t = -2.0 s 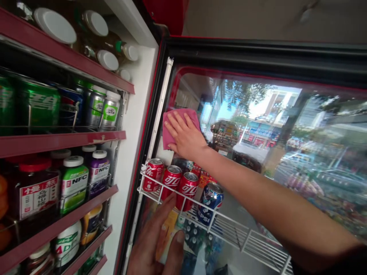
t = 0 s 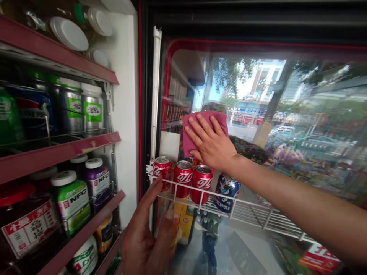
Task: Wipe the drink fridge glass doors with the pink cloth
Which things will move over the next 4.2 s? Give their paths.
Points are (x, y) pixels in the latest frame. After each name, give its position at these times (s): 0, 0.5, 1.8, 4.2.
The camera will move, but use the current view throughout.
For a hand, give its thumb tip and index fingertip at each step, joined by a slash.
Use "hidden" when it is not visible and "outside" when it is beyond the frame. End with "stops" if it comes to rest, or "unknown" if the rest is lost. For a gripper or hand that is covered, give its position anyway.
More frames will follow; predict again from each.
pink cloth: (205, 134) (174, 131) (289, 160) outside
left hand: (169, 211)/(159, 186) (152, 214)/(144, 190) (299, 231)/(285, 203) unknown
right hand: (191, 151)/(185, 127) (162, 148)/(153, 125) (272, 181)/(271, 155) outside

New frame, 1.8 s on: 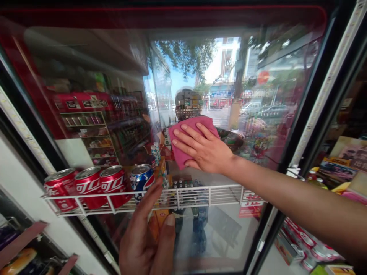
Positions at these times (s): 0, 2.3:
pink cloth: (193, 141) (285, 72)
right hand: (184, 164)/(171, 141) (257, 81)/(287, 44)

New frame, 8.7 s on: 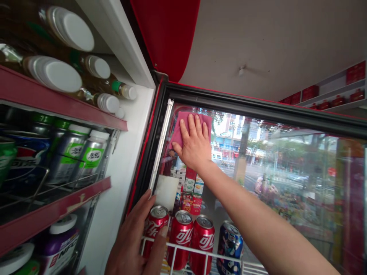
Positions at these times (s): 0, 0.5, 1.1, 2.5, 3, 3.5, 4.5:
pink cloth: (191, 134) (181, 135) (204, 149) (241, 189) (205, 182) (192, 181) (312, 207)
left hand: (159, 226)/(152, 196) (146, 236)/(140, 202) (154, 243)/(150, 210) (187, 266)/(178, 230) (183, 271)/(174, 233) (205, 265)/(188, 229) outside/(277, 238)
right hand: (173, 144)/(181, 121) (165, 147)/(171, 124) (188, 158)/(194, 134) (230, 213)/(226, 187) (199, 206)/(191, 179) (193, 204)/(180, 181) (306, 234)/(300, 205)

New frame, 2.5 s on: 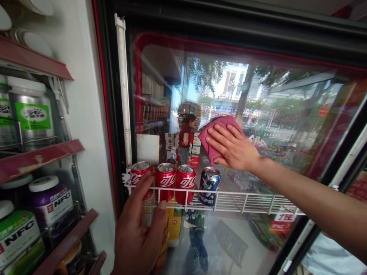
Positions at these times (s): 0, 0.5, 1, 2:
pink cloth: (221, 138) (185, 136) (170, 137) (289, 148)
left hand: (162, 201)/(152, 177) (160, 204)/(149, 180) (178, 199)/(163, 175) (262, 197)/(248, 173)
right hand: (210, 161)/(205, 138) (179, 158)/(168, 133) (173, 157)/(157, 137) (275, 169)/(277, 147)

